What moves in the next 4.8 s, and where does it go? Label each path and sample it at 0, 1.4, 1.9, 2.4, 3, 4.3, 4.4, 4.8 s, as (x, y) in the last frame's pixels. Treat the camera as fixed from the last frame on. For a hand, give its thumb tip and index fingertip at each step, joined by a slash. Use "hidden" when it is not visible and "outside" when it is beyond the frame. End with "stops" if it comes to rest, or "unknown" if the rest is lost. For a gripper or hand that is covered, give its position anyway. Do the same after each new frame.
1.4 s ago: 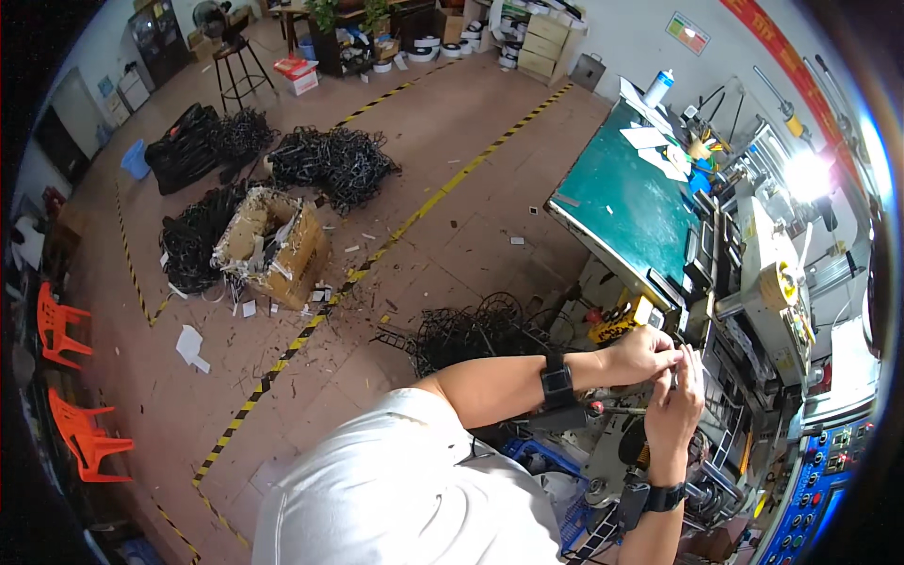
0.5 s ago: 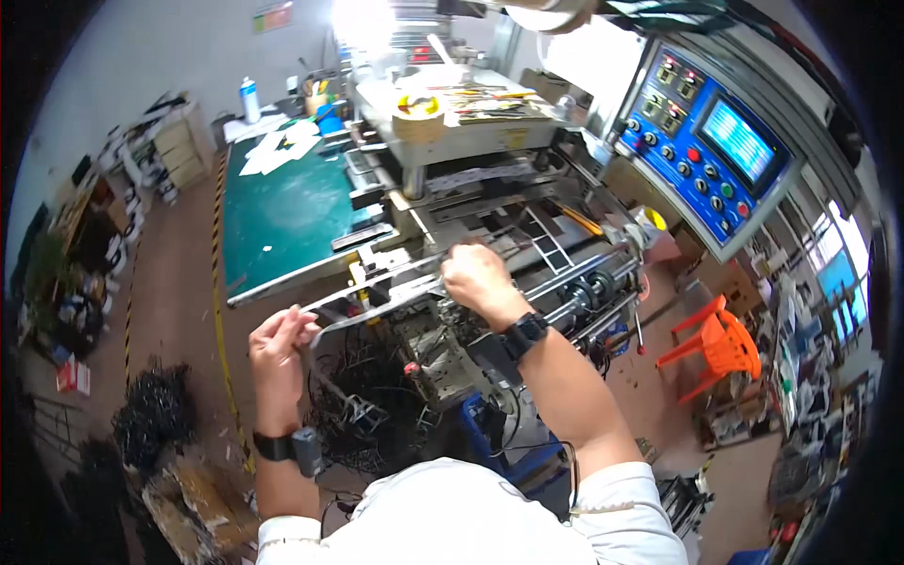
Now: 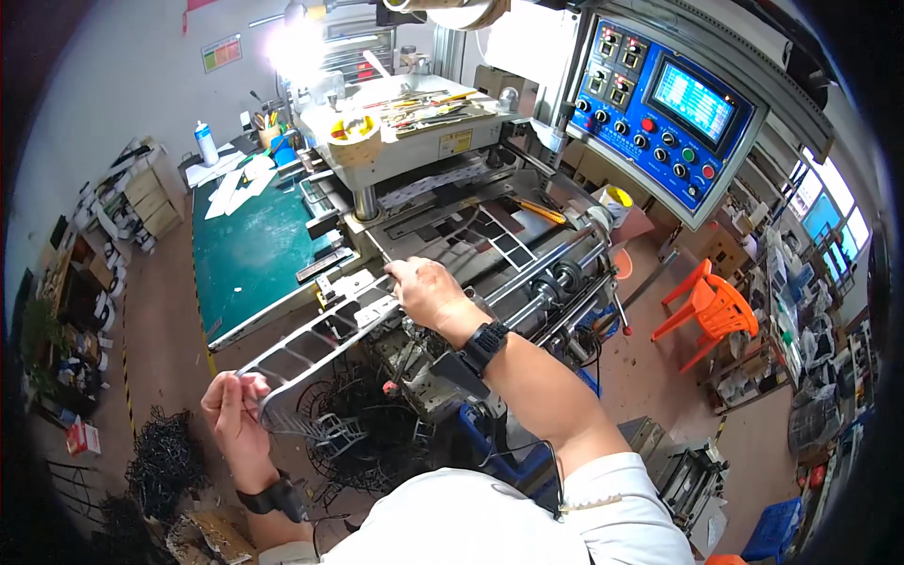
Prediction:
black ladder-like die-cut waste strip: (322, 339) (345, 302) (355, 309) (332, 322) (363, 314) (345, 307) (341, 313) (327, 336)
left hand: (228, 376)/(249, 384) (318, 304)/(334, 312) (287, 311)/(305, 320) (271, 354)/(288, 354) (343, 314)/(343, 298) (277, 333)/(298, 335) (271, 344)/(293, 346) (257, 370)/(283, 372)
right hand: (401, 280)/(399, 279) (375, 301)/(348, 277) (397, 277)/(398, 271) (386, 283)/(378, 268) (374, 298)/(357, 284) (402, 274)/(400, 263) (395, 278)/(392, 267) (386, 281)/(379, 262)

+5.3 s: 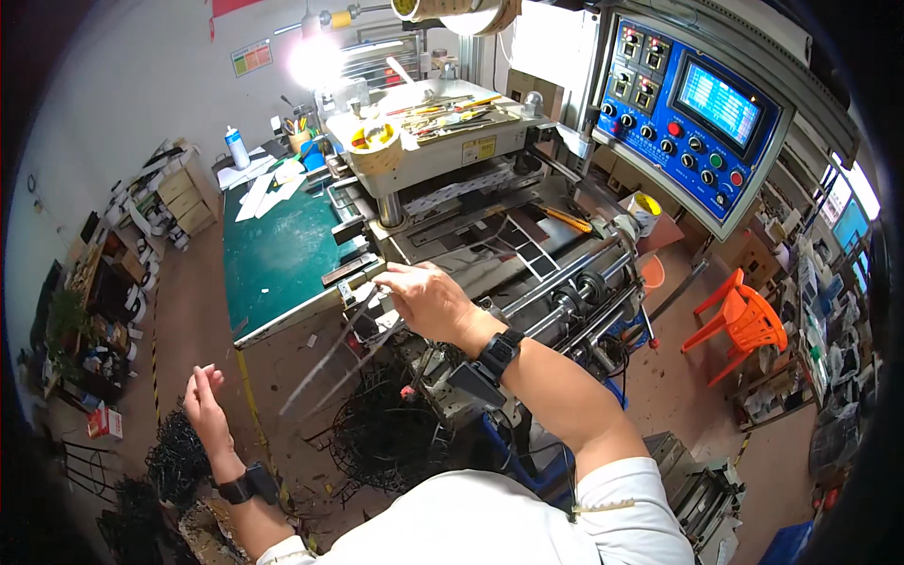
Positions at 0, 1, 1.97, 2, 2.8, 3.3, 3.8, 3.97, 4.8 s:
black ladder-like die-cut waste strip: (343, 353) (405, 275) hidden hidden hidden hidden hidden hidden hidden
left hand: (202, 367)/(219, 364) (392, 276)/(386, 270) (316, 248)/(313, 231) (311, 250)/(308, 232) (301, 263)/(288, 231) (295, 274)/(283, 247) (280, 285)/(271, 264) (273, 288)/(265, 270) (202, 316)/(200, 308)
right hand: (396, 298)/(380, 277) (384, 350)/(370, 319) outside outside outside outside outside outside outside/(544, 563)

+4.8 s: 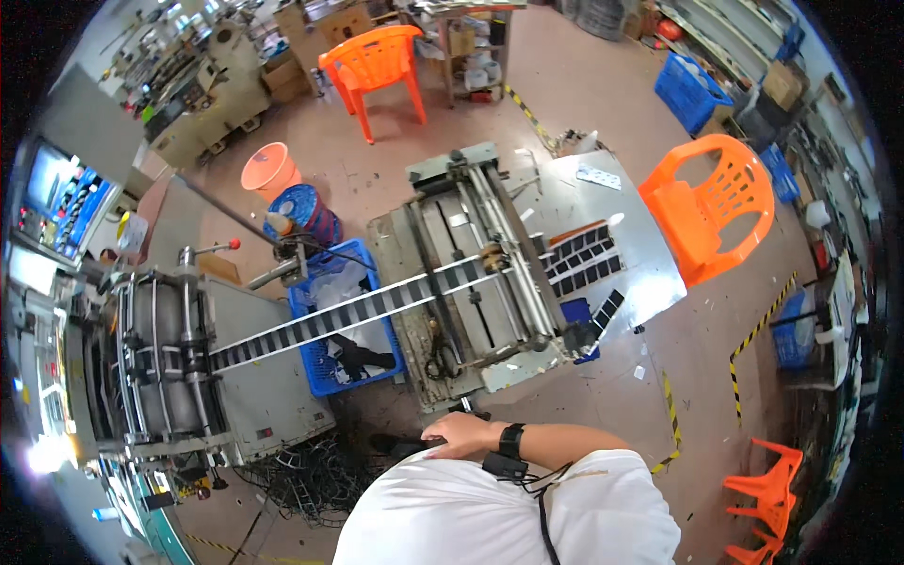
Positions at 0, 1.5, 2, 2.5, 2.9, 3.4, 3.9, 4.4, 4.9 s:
black ladder-like die-cut waste strip: hidden (168, 557) (199, 534) (142, 492) (138, 484) (145, 480) (154, 492) (160, 480) (145, 483)
right hand: (430, 458)/(427, 437) (132, 426)/(133, 421) (124, 451)/(124, 444) (129, 471)/(124, 466) (130, 480)/(125, 476) (120, 436)/(118, 427) (130, 435)/(134, 430) (131, 455)/(130, 449) (126, 472)/(122, 468)

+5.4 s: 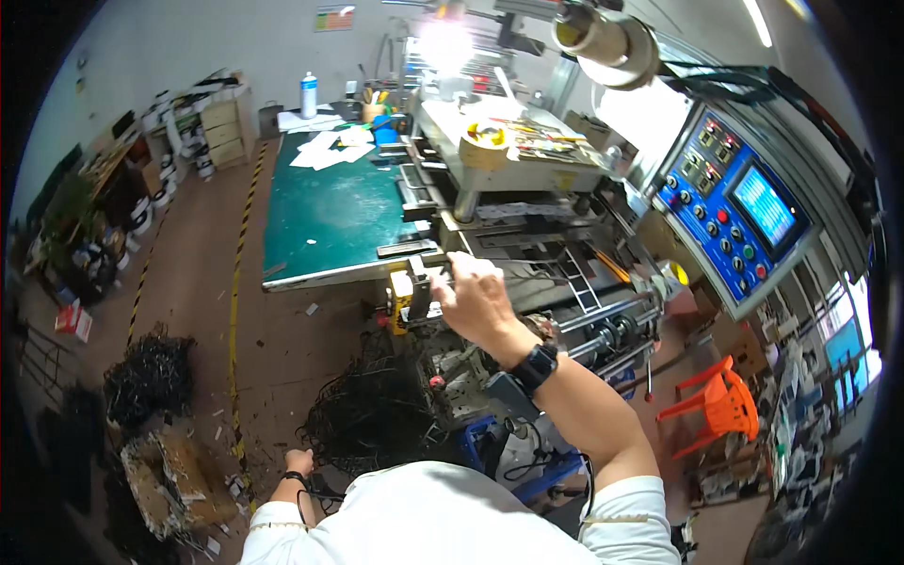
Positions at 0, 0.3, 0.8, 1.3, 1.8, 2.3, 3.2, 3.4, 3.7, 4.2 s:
black ladder-like die-cut waste strip: (435, 311) (439, 291) (462, 267) (464, 263) (495, 277) (445, 252) (404, 270) (382, 270) (355, 262) (357, 211)
left hand: (311, 449)/(312, 459) (310, 430)/(312, 440) (325, 305)/(332, 305) (436, 242)/(436, 253) (477, 271)/(458, 277) (433, 251)/(432, 264) (375, 257)/(366, 267) (362, 248)/(350, 255) (327, 242)/(297, 254) (258, 218)/(279, 211)
right hand: (434, 282)/(452, 266) (419, 288)/(442, 265) (399, 295)/(425, 269) (384, 316)/(412, 273) (384, 343)/(405, 283) (440, 269)/(476, 238) (543, 425)/(544, 419) (521, 497)/(521, 496) outside outside

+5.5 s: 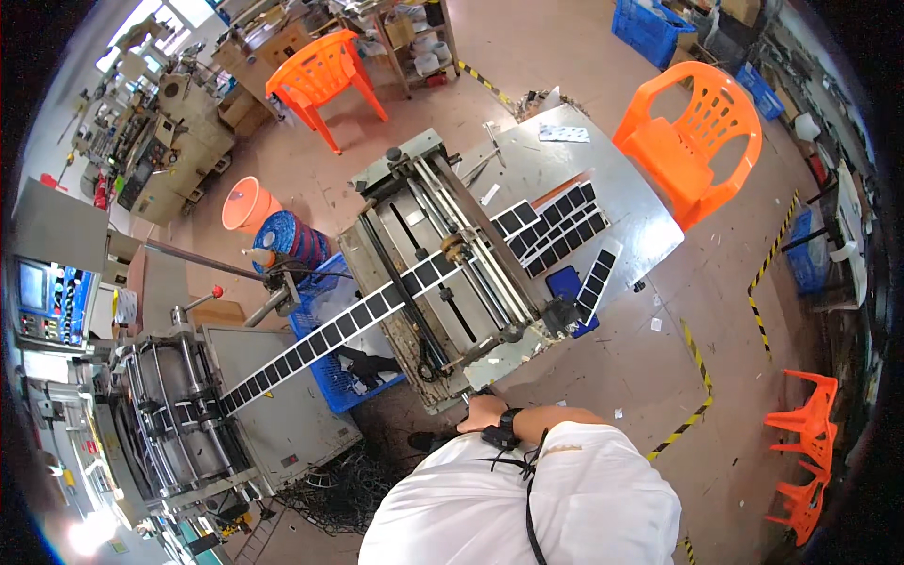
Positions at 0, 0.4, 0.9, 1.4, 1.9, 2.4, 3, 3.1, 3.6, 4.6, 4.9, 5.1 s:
black ladder-like die-cut waste strip: hidden outside outside outside outside (230, 553) (191, 540) (191, 543) (198, 533) (202, 554) (213, 564) (220, 550)
left hand: outside outside outside outside outside outside (189, 541)/(187, 534) (192, 542)/(193, 537) (203, 561)/(207, 559) outside outside outside
right hand: (461, 428)/(476, 412) (471, 415)/(491, 398) (393, 431)/(396, 413) (168, 487)/(163, 481) (174, 507)/(170, 502) (183, 524)/(174, 521) (186, 539)/(181, 544) (185, 541)/(180, 544) (164, 499)/(163, 487) (170, 502)/(168, 500) (172, 513)/(169, 512) (176, 520)/(174, 520)

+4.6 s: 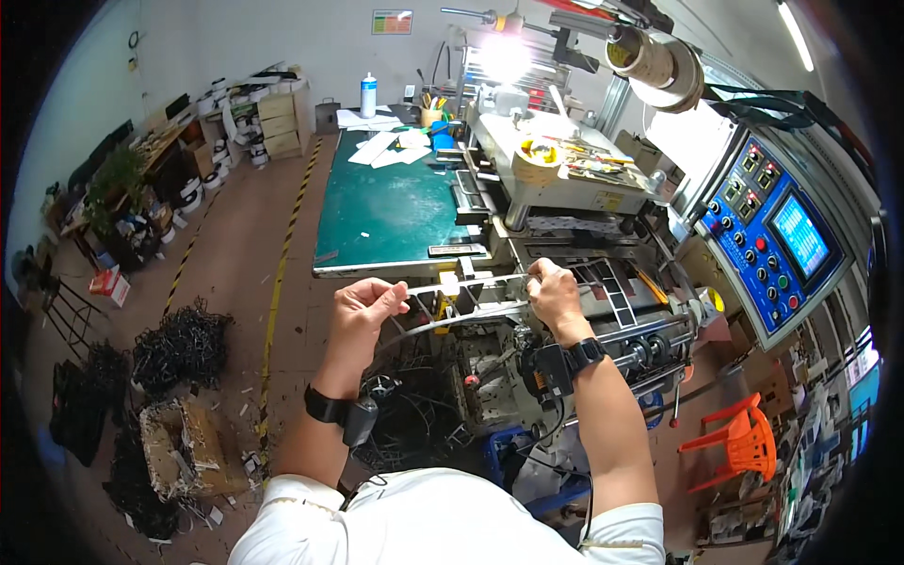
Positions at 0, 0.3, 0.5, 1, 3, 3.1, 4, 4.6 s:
black ladder-like die-cut waste strip: (459, 301) (437, 310) (449, 325) (497, 297) (425, 302) (424, 301) (417, 298) (466, 274)
left hand: (400, 285)/(401, 298) (356, 292)/(366, 306) (356, 314)/(359, 313) (496, 292)/(498, 280) (344, 299)/(357, 315) (339, 295)/(353, 312) (272, 293)/(290, 314) (409, 274)/(412, 279)
right hand: (532, 277)/(533, 272) (526, 281)/(527, 274) (513, 279)/(513, 273) (504, 287)/(503, 275) (499, 289)/(495, 286) (500, 288)/(495, 285) (517, 285)/(513, 282) (496, 284)/(498, 279)

